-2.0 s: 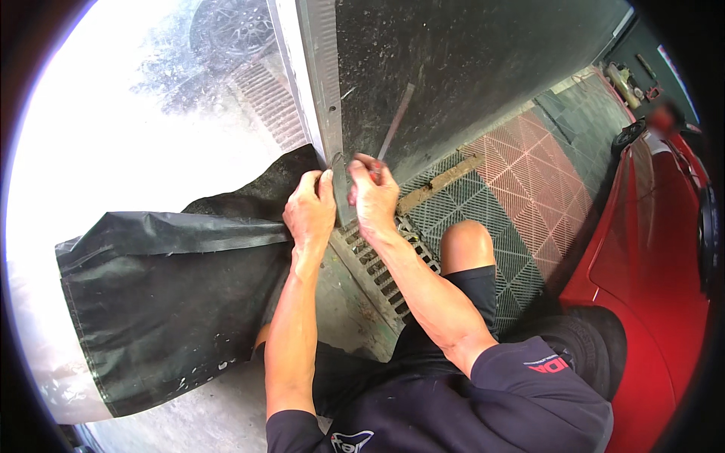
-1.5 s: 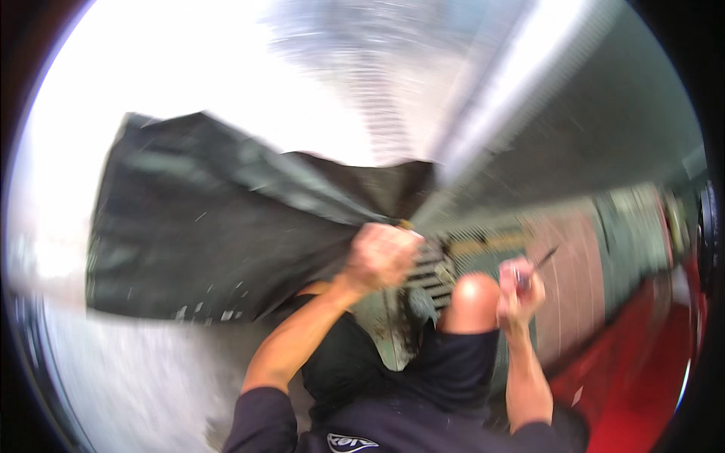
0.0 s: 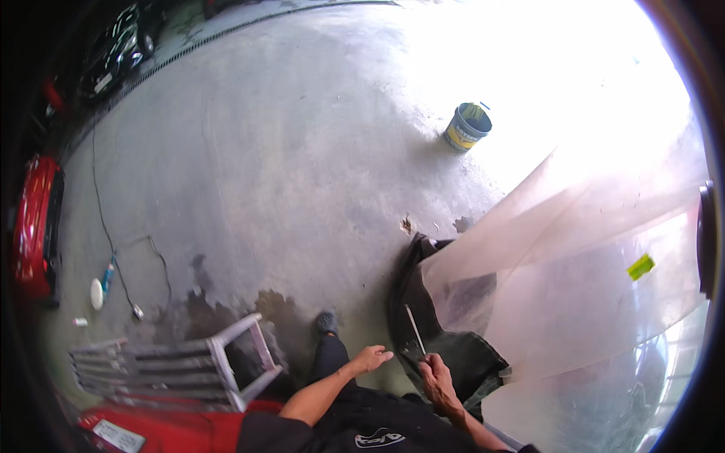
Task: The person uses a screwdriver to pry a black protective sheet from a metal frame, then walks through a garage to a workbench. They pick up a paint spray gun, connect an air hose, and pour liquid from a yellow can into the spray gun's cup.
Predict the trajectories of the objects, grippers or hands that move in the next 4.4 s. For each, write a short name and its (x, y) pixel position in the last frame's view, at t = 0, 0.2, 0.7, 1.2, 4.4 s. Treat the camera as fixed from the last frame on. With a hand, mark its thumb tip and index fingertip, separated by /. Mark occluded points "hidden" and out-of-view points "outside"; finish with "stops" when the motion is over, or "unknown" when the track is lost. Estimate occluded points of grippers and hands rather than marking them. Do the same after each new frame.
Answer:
red-handled screwdriver: (420, 343) (374, 289) hidden hidden outside
translucent plastic curtain with black bottom sheet: (510, 289) (510, 289) (544, 299) (486, 365) hidden
left hand: (390, 349)/(385, 345) (352, 300)/(367, 306) (316, 164)/(320, 173) (335, 145)/(329, 147) outside
right hand: (422, 362)/(424, 359) (379, 312)/(385, 304) (421, 191)/(430, 184) (477, 229)/(486, 251) unknown

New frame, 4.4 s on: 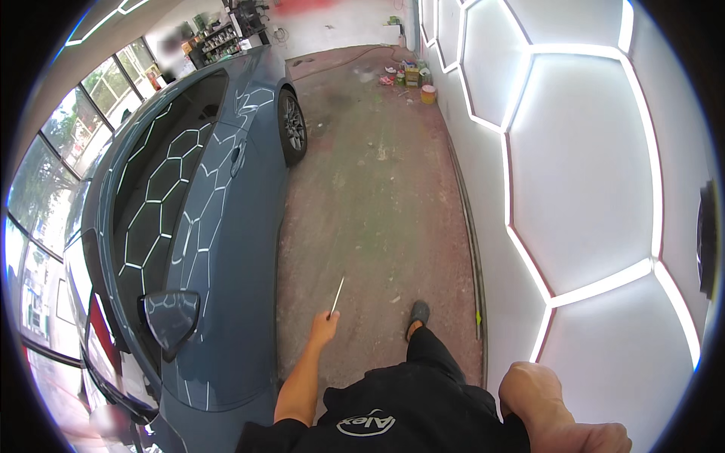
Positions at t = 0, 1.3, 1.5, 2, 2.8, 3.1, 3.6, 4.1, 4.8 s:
red-handled screwdriver: (334, 306) (334, 109) (324, 142) (316, 82) (278, 42) (258, 48) (226, 62) (197, 78) hidden
left hand: (334, 316)/(331, 323) (335, 110)/(333, 116) (334, 140)/(332, 145) (317, 81)/(317, 86) (282, 40)/(281, 43) (261, 47)/(258, 49) (230, 59)/(229, 62) (202, 74)/(201, 77) (181, 92)/(179, 97)

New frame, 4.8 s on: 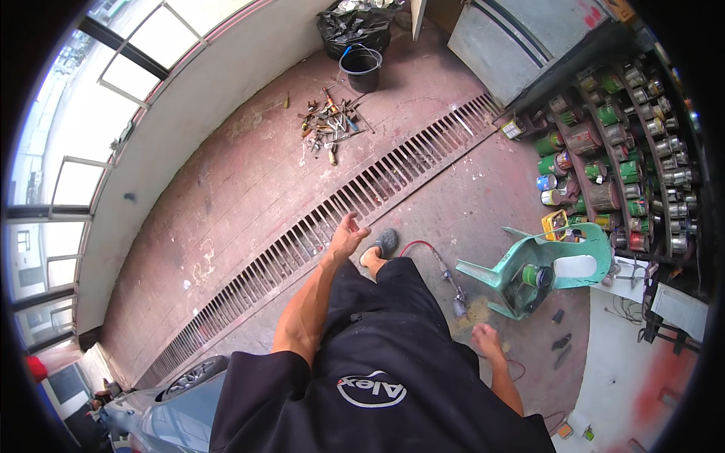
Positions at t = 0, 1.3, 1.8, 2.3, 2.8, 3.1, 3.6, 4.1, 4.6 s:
metal paint spray gun with cup: (458, 297) (458, 297) (458, 297) (457, 301) (467, 334) (492, 366) (501, 355) (505, 352) (528, 356)
red air hose: (415, 242) (415, 242) (415, 242) (415, 242) (466, 349) (501, 355) (512, 350) (517, 349) (535, 347)
left hand: (368, 233)/(355, 217) (397, 177)/(396, 171) (446, 217)/(459, 209) (481, 223)/(491, 217) (470, 233)/(479, 230) (477, 304)/(475, 302) (483, 321)/(474, 324) (484, 325)/(477, 328) (490, 309)/(487, 306)
right hand: (475, 332)/(473, 332) (389, 322)/(383, 325) (433, 284)/(425, 279) (454, 295)/(445, 294) (462, 324)/(460, 317) (484, 357)/(482, 347) (499, 350)/(495, 339) (503, 346)/(497, 339) (521, 352)/(514, 343)

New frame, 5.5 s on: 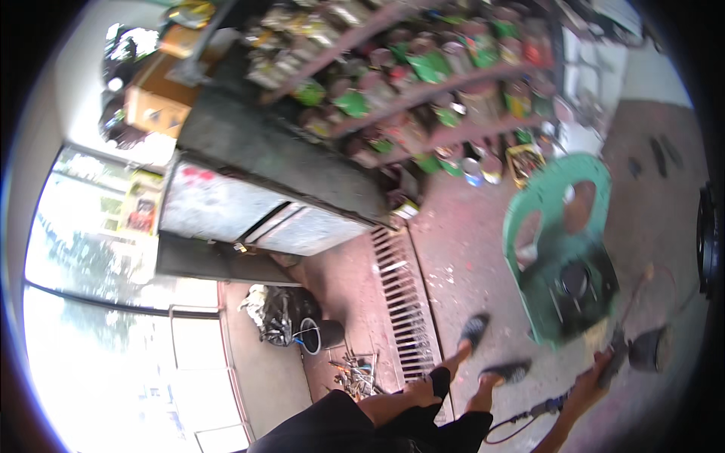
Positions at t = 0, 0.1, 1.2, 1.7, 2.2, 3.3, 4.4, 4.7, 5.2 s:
metal paint spray gun with cup: (616, 354) (616, 354) (586, 311) (594, 322) (588, 327) (603, 354) hidden hidden hidden
red air hose: (648, 277) (646, 278) (641, 269) (631, 277) (635, 280) (631, 306) (680, 299) hidden hidden
right hand: (606, 354)/(595, 354) (612, 350)/(601, 351) (565, 321)/(559, 331) (579, 331)/(573, 342) (561, 342)/(556, 351) (576, 360)/(571, 366) (625, 420)/(623, 418) unknown

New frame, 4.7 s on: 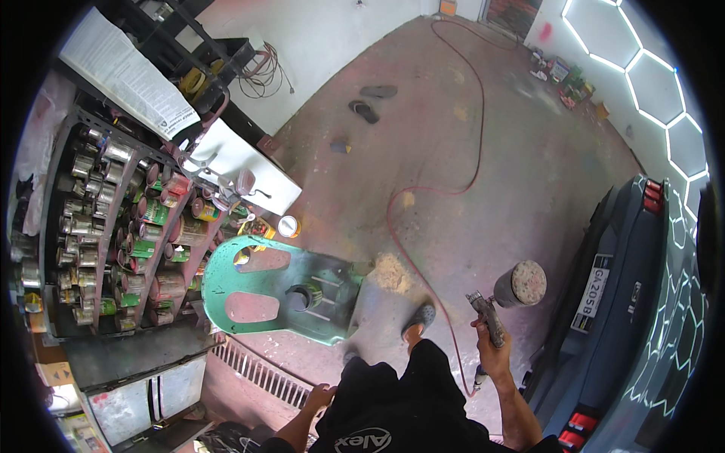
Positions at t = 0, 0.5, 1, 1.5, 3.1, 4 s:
metal paint spray gun with cup: (487, 314) (531, 214) (466, 80) (410, 8) outside outside
red air hose: (391, 221) (438, 154) (425, 100) outside outside outside
black power plug with cord: hidden hidden (197, 33) (197, 33) (177, 17) (169, 6)
left hand: (337, 390)/(329, 385) (365, 301)/(358, 304) (325, 144)/(324, 150) (229, 32)/(225, 38) (180, 23)/(172, 27) (167, 11)/(166, 22)
right hand: (482, 324)/(478, 321) (527, 221)/(521, 223) (461, 82)/(461, 92) (403, 10)/(407, 19) outside/(380, 4) outside

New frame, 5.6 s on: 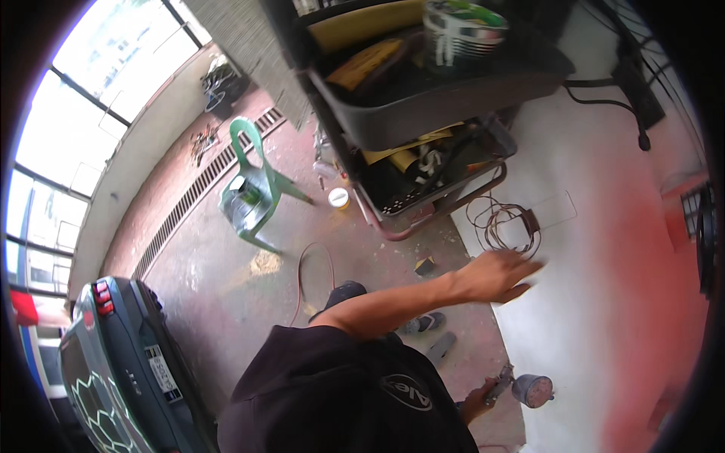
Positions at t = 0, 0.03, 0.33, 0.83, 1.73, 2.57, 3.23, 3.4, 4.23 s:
metal paint spray gun with cup: (501, 384) (497, 379) (439, 344) (293, 298) (236, 292) (208, 285) (208, 235) (211, 225) (207, 205)
red air hose: (302, 260) (298, 261) (274, 280) (230, 294) (204, 281) (201, 294) (194, 261) (194, 254) (206, 237)
left hand: (528, 270)/(535, 243) (500, 293)/(510, 271) (322, 324)/(318, 317) (250, 362)/(249, 362) (247, 382)/(253, 384) (214, 386)/(222, 388) (168, 354)/(172, 356) (157, 339)/(160, 341) (134, 259)/(136, 261)
right hand: (492, 379)/(489, 378) (489, 377)/(487, 375) (430, 348)/(432, 344) (290, 311)/(295, 303) (236, 297)/(239, 292) (209, 291)/(215, 289) (202, 236)/(211, 237) (205, 225)/(213, 229) (200, 205)/(208, 210)

